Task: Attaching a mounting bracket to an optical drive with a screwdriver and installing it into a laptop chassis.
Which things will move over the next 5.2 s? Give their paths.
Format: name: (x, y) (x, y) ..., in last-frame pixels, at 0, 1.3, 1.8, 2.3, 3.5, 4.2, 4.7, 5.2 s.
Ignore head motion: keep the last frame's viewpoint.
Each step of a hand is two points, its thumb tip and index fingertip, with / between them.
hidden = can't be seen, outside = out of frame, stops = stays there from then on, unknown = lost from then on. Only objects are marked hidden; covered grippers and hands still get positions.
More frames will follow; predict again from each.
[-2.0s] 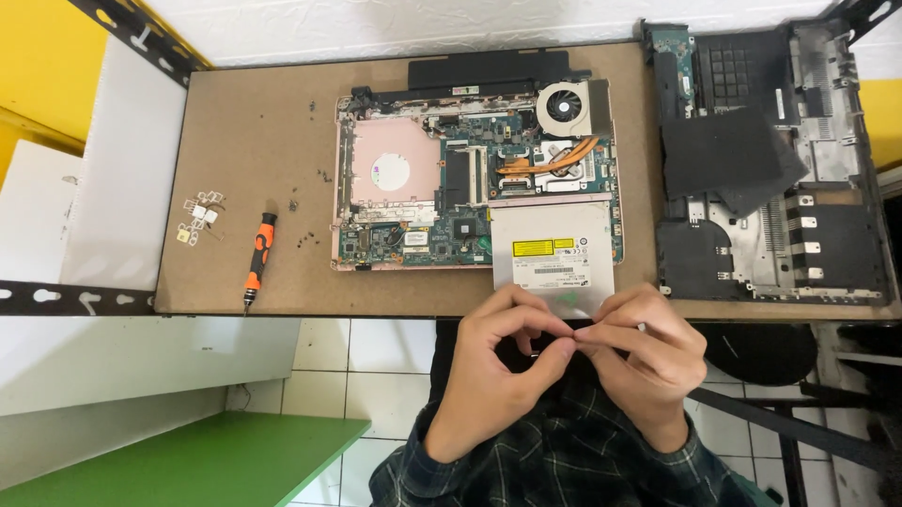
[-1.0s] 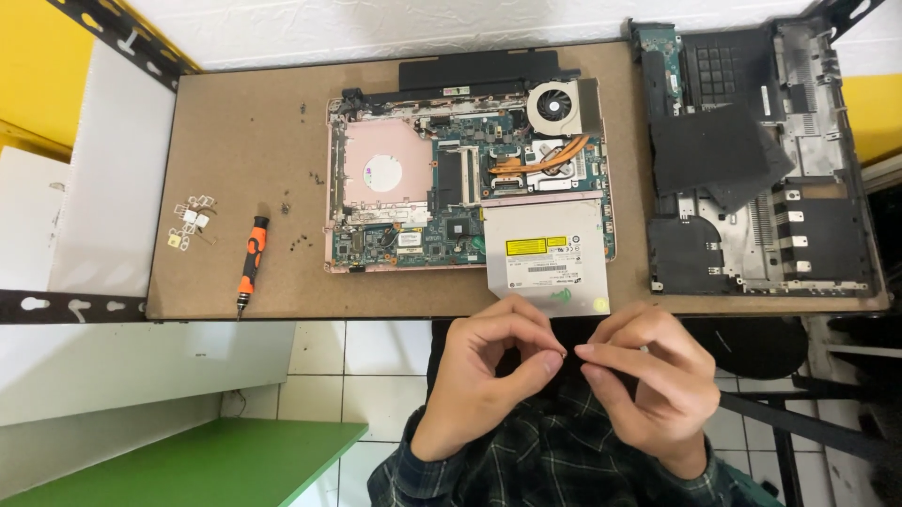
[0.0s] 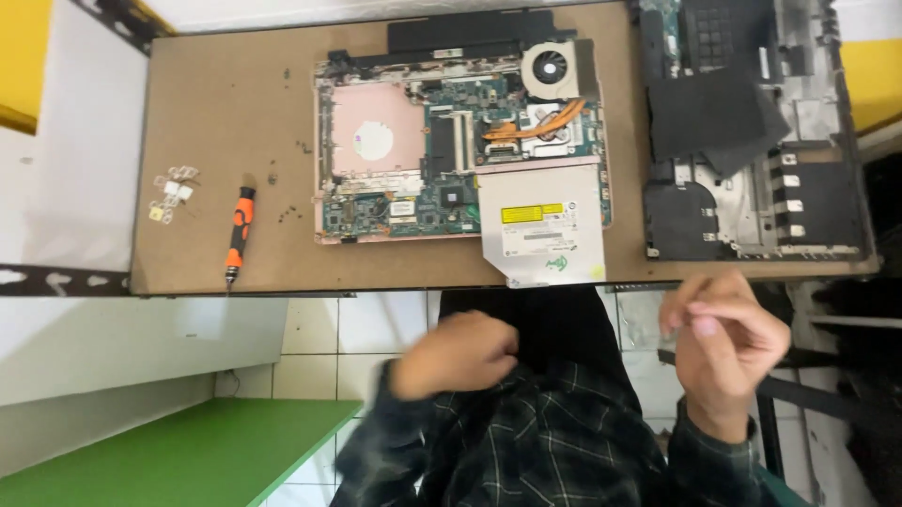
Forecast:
orange and black screwdriver: (238, 237) (238, 237) (161, 233) (217, 225) (440, 319) (481, 291) (439, 268) (478, 305)
tiny screw: hidden hidden hidden hidden (518, 321) hidden hidden (587, 280)
left hand: (506, 359)/(505, 362) (290, 276)/(299, 259) (151, 221)/(165, 232) (235, 219)/(223, 241) (509, 319)/(502, 284) (543, 288)/(534, 275) (452, 265)/(480, 249) (517, 299)/(510, 287)
right hand: (691, 314)/(687, 311) (645, 280)/(639, 274) (591, 271)/(583, 269) (604, 273)/(601, 267) (524, 318)/(526, 315) (553, 285)/(559, 289) (585, 270)/(587, 275) (587, 279)/(589, 279)

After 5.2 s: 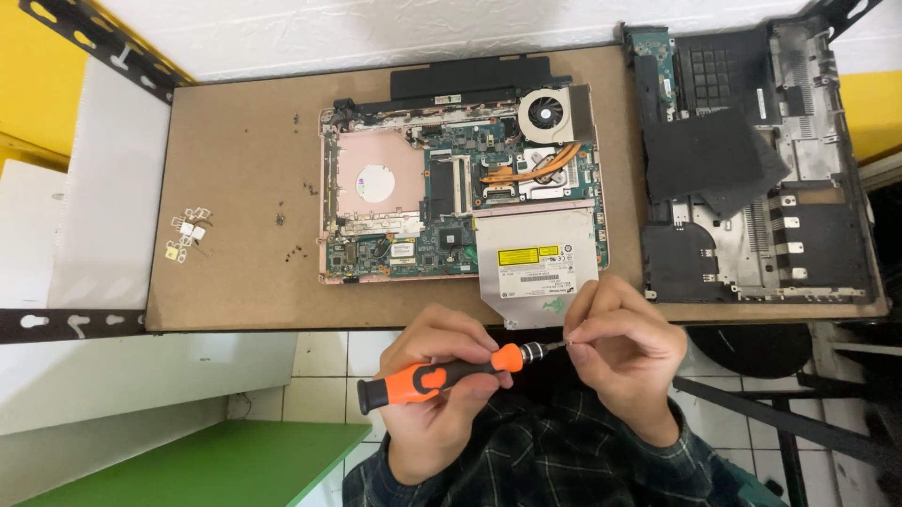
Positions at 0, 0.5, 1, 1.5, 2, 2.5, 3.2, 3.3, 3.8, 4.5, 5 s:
orange and black screwdriver: (454, 373) (453, 367) (454, 350) (448, 339) (446, 264) (444, 247) (451, 178) (462, 175) stops
silver optical drive: (537, 266) (537, 266) (537, 266) (537, 266) (537, 265) (541, 262) (533, 214) (533, 213) (520, 217) stops
tiny screw: (567, 342) (563, 340) (559, 326) (549, 282) (540, 247) (520, 231) (557, 158) stops
left hand: (488, 373)/(484, 356) (491, 370)/(486, 349) (492, 349)/(484, 335) (476, 334)/(473, 326) (467, 271)/(460, 255) (463, 251)/(454, 231) (491, 185)/(468, 163) (503, 186)/(481, 164) (501, 184)/(483, 162) stops
right hand: (566, 341)/(569, 341) (560, 337)/(567, 337) (556, 326)/(563, 323) (570, 308)/(571, 295) (547, 275)/(610, 240) (555, 268)/(585, 227) (559, 227)/(582, 184) (558, 225)/(580, 184) (537, 231)/(557, 188) (546, 226)/(566, 189) (546, 227)/(564, 187)

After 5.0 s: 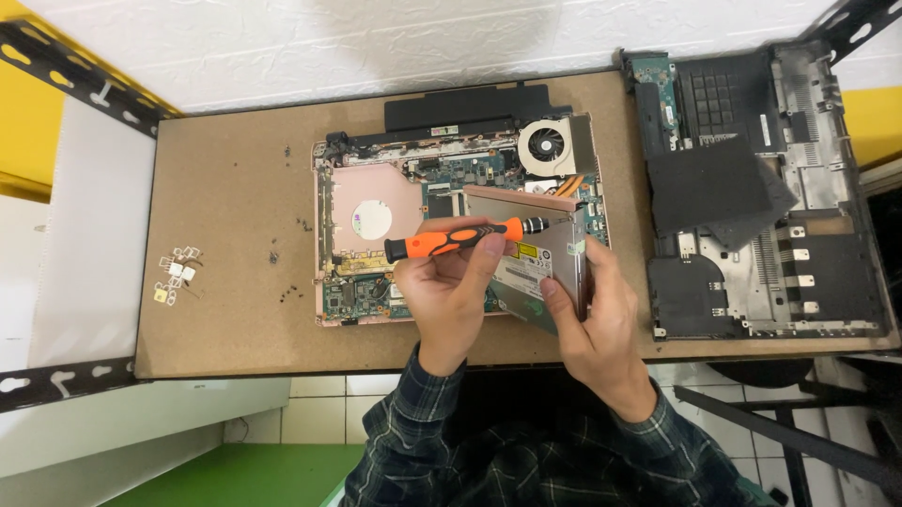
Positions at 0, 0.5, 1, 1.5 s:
orange and black screwdriver: (467, 237) (472, 246) (480, 254) (485, 250)
left hand: (502, 240)/(487, 220) (509, 248)/(489, 224) (518, 242)/(508, 229) (521, 253)/(520, 237)

